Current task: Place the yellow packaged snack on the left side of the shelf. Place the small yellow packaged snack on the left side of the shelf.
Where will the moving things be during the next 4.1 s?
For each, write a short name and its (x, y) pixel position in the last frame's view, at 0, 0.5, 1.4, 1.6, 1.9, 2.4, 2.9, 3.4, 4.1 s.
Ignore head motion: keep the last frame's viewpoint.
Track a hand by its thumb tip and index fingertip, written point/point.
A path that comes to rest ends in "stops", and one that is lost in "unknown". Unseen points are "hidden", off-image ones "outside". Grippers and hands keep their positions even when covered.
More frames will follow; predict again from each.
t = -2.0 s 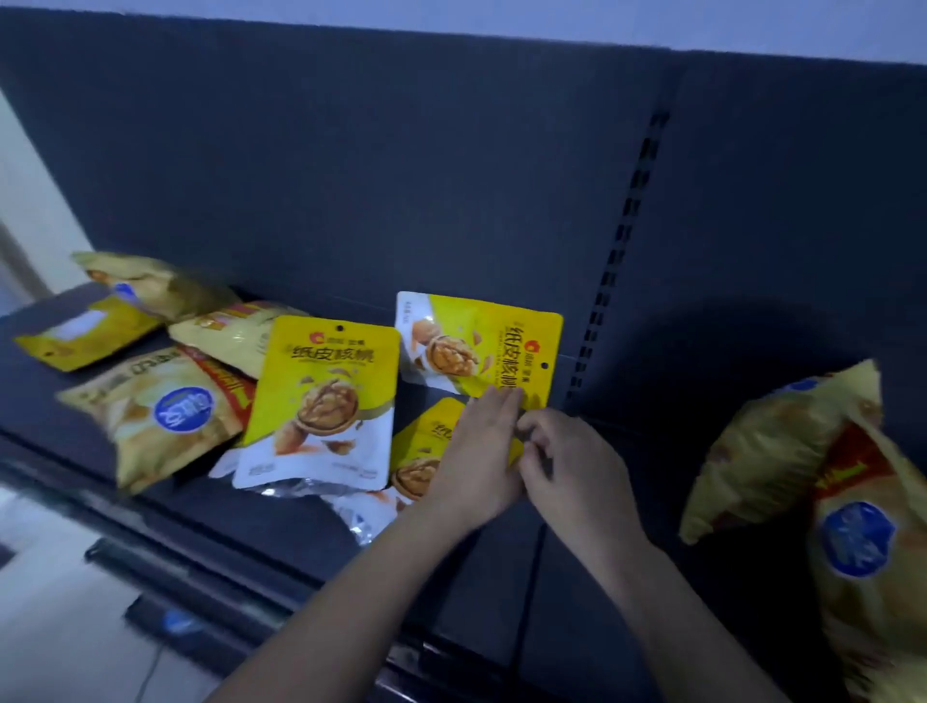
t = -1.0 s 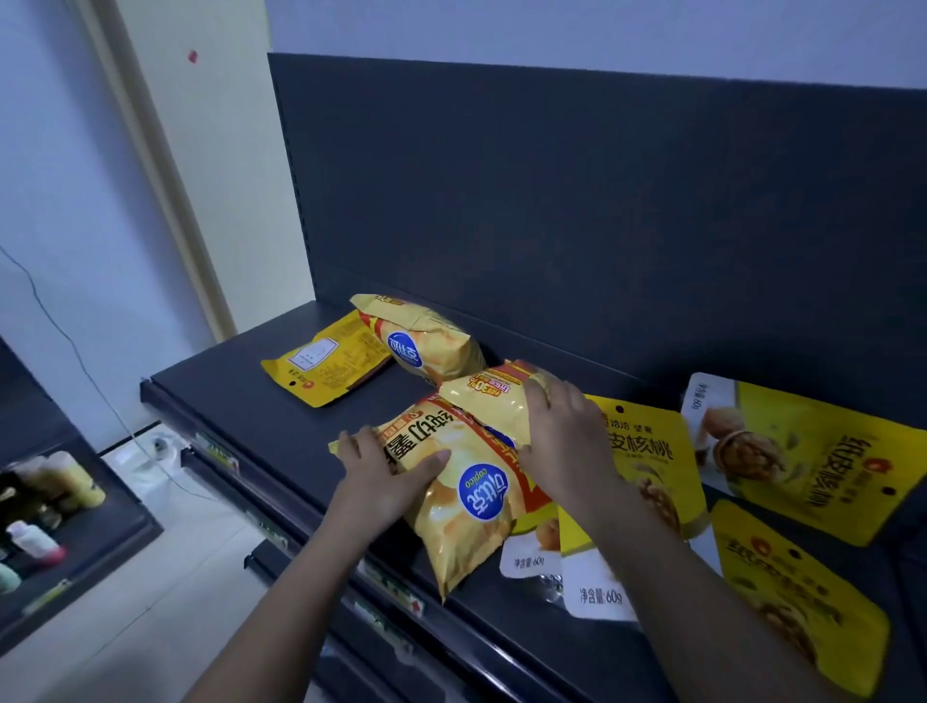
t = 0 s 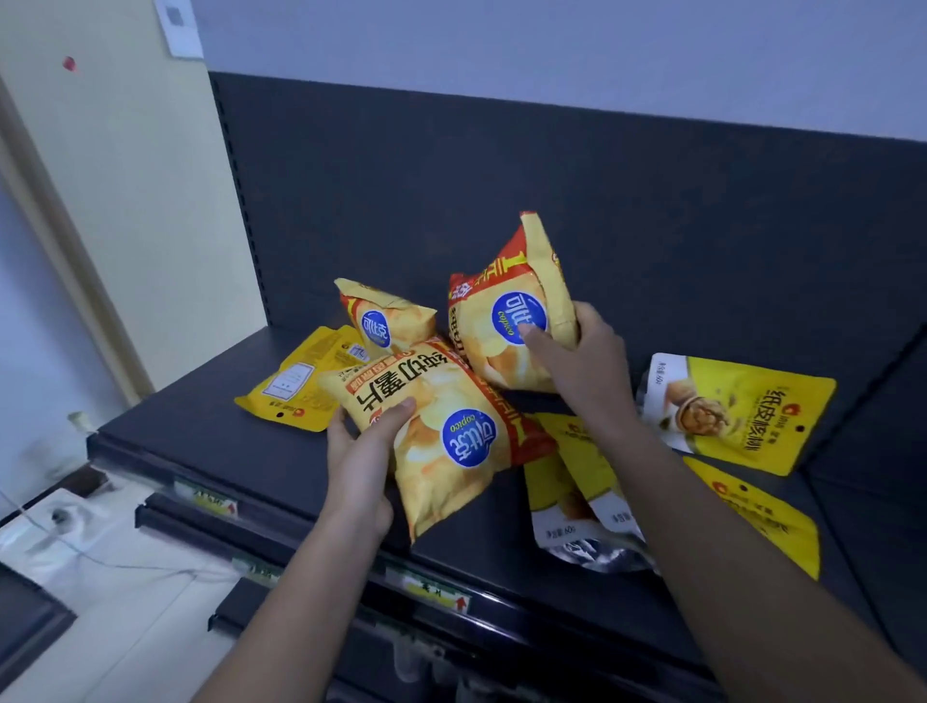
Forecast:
yellow potato chip bag: (435, 428) (669, 446) outside outside outside stops
yellow potato chip bag: (510, 312) (875, 389) outside outside outside outside stops
yellow potato chip bag: (385, 319) (385, 319) (385, 319) (385, 319) (385, 319) (385, 319) (385, 319) (388, 361) (893, 361)
left hand: (415, 400)/(372, 392) (657, 411)/(622, 381) outside outside outside/(851, 492) (641, 440)/(636, 420) (382, 432)/(355, 402) (390, 402)/(347, 354) (869, 425)/(830, 380)
right hand: (518, 324)/(536, 315) (887, 412)/(923, 406) outside outside outside (728, 525)/(716, 495) (395, 431)/(417, 365) (410, 344)/(423, 347) outside

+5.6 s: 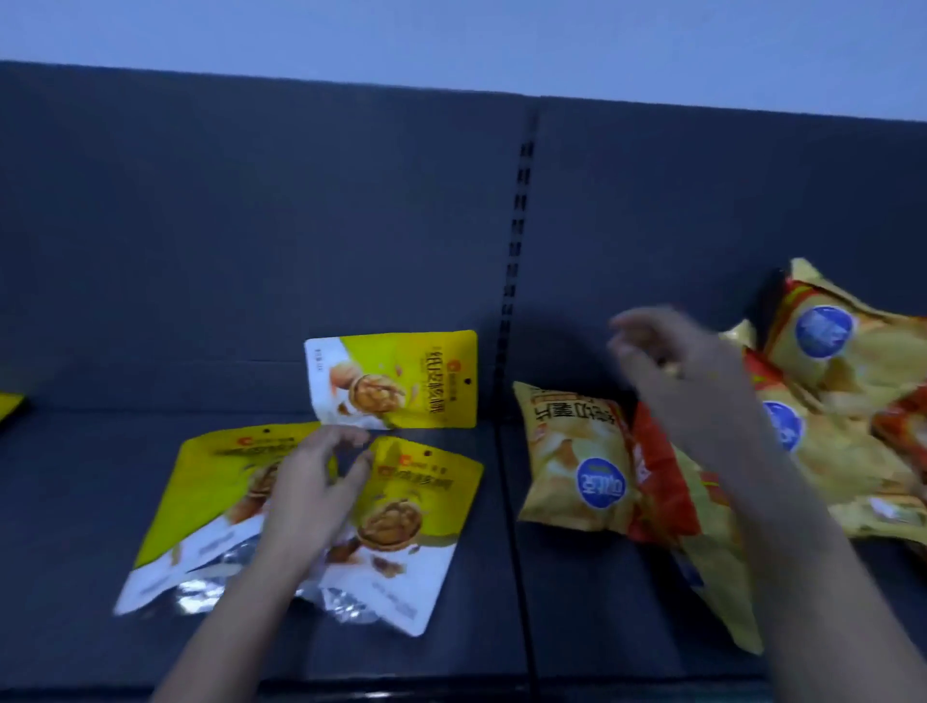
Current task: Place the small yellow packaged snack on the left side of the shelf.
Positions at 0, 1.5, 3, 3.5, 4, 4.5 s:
yellow herbal walnut pouch: (9, 406) outside outside outside stops
yellow and white walnut pouch: (232, 493) (232, 493) (232, 493) (232, 493) (235, 482) (251, 502)
left hand: (370, 454)/(371, 446) outside outside outside (161, 445)/(139, 447) (184, 430)/(176, 428)
right hand: (613, 343)/(606, 321) outside outside outside (241, 450)/(262, 468) (263, 430)/(273, 442)

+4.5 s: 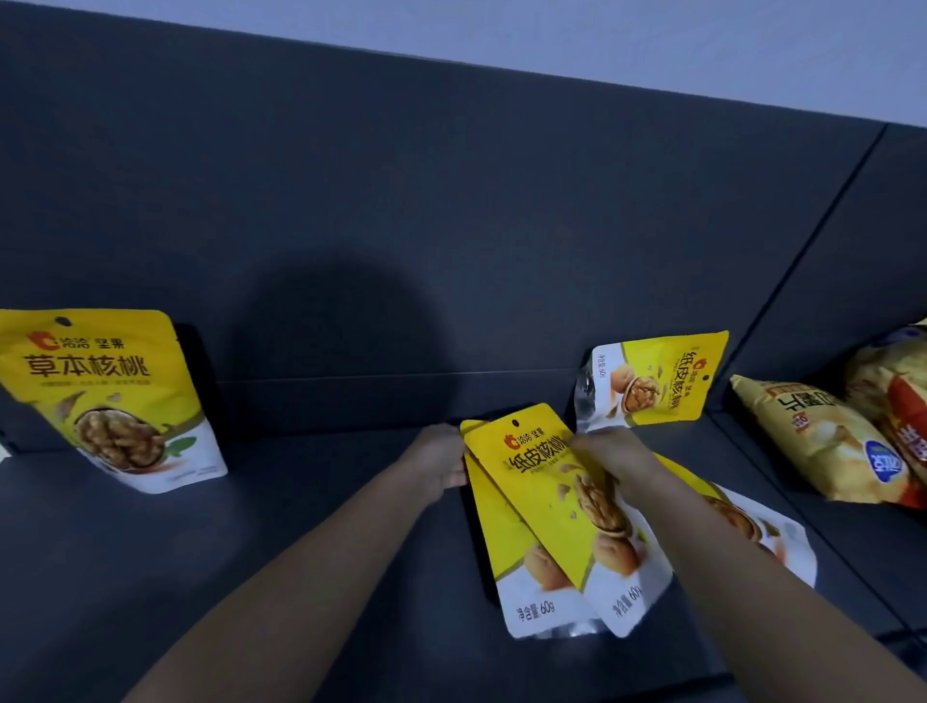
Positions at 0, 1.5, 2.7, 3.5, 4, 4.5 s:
yellow and white walnut pouch: (572, 510) (16, 486) outside stops
yellow and white walnut pouch: (519, 551) (48, 350) (81, 346) stops
yellow and white walnut pouch: (746, 525) (746, 525) (699, 530) (663, 546) (677, 532) (510, 493)
yellow and white walnut pouch: (652, 380) (652, 380) (652, 380) (657, 375) (666, 374) (435, 404)
left hand: (483, 445)/(487, 444) outside (501, 432)/(507, 387) (671, 358)/(669, 329) (666, 347)/(669, 342) (442, 403)/(450, 398)
right hand: (558, 439)/(563, 449) (112, 419)/(129, 416) (619, 478)/(619, 461) (630, 473)/(649, 440) (662, 442)/(681, 438) (546, 413)/(534, 412)

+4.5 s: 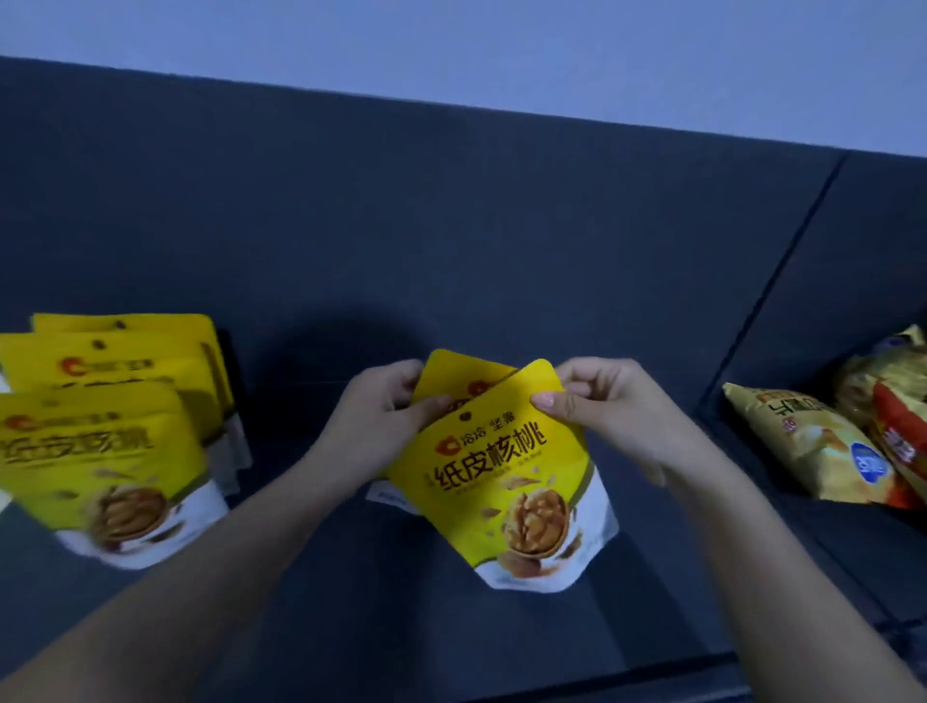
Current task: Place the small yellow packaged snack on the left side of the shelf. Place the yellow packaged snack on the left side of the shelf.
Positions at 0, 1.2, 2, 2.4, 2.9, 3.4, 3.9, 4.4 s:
yellow and white walnut pouch: (510, 481) outside outside outside outside outside hidden hidden
yellow and white walnut pouch: (442, 399) (112, 412) (112, 413) (106, 426) (70, 435) outside hidden hidden
left hand: (448, 397)/(455, 393) outside outside outside outside (160, 542)/(221, 456) (566, 616)/(581, 576) (876, 585)/(847, 537)
right hand: (538, 402)/(528, 403) (124, 467)/(102, 470) (91, 480)/(80, 468) (56, 503)/(65, 493) (13, 535)/(57, 483) (169, 561)/(218, 467) (618, 615)/(624, 550) outside

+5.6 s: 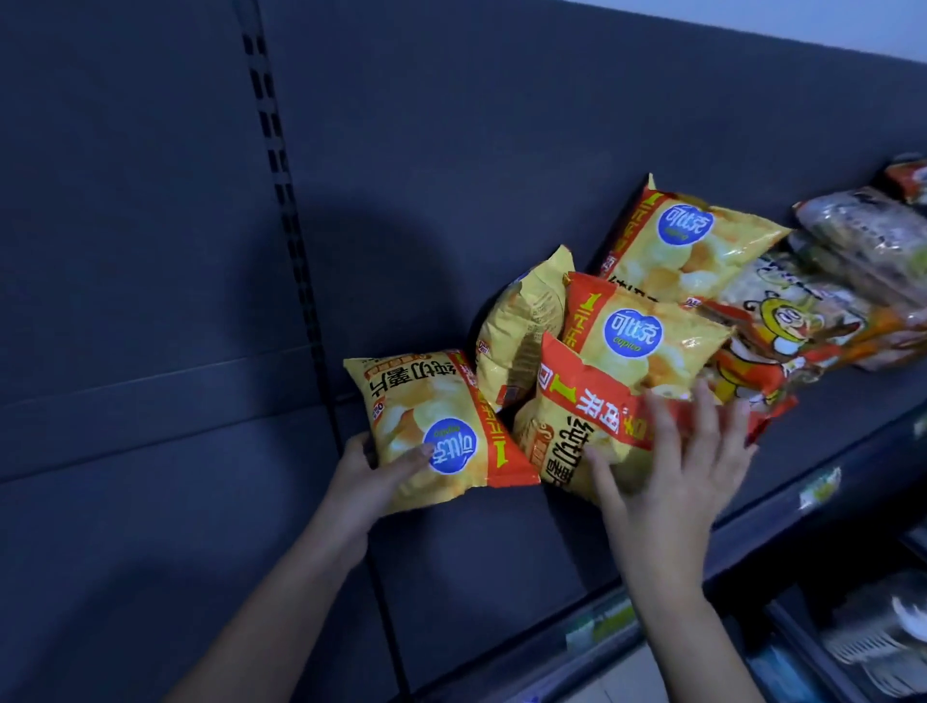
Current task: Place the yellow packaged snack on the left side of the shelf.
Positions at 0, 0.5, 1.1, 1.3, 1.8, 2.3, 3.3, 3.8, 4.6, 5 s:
yellow potato chip bag: (432, 428) (287, 531) (97, 532) (101, 524) (47, 515) outside outside outside outside outside
yellow potato chip bag: (608, 432) (538, 469) (357, 535) (371, 529) (381, 561) (351, 539) outside outside outside outside
left hand: (435, 443)/(402, 430) (207, 540)/(207, 496) (84, 561)/(93, 682) (25, 548)/(74, 607) (96, 499)/(33, 529) outside outside outside outside outside
right hand: (591, 442)/(659, 390) (508, 441)/(551, 387) (364, 459)/(398, 410) (392, 463)/(391, 407) (322, 480)/(298, 503) (344, 538)/(407, 495) outside outside outside outside

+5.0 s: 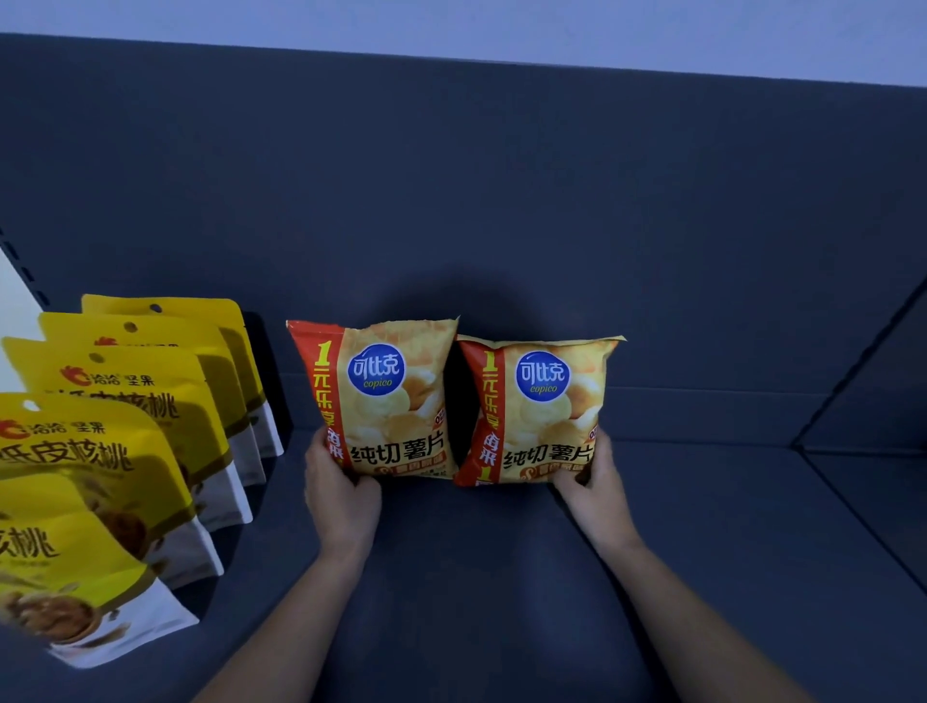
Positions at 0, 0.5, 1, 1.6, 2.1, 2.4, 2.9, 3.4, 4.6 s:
yellow potato chip bag: (380, 400) (387, 409) (383, 413) (394, 432) outside stops
yellow potato chip bag: (533, 409) (556, 407) (544, 412) stops
left hand: (361, 480)/(340, 429) (351, 481)/(347, 445) (352, 483)/(341, 435) (385, 485)/(320, 415) (753, 553)/(738, 478) outside outside outside outside
right hand: (554, 470)/(571, 422) (577, 462)/(588, 432) (584, 465)/(575, 445) (577, 470)/(598, 431) (894, 569)/(897, 528) outside outside outside outside

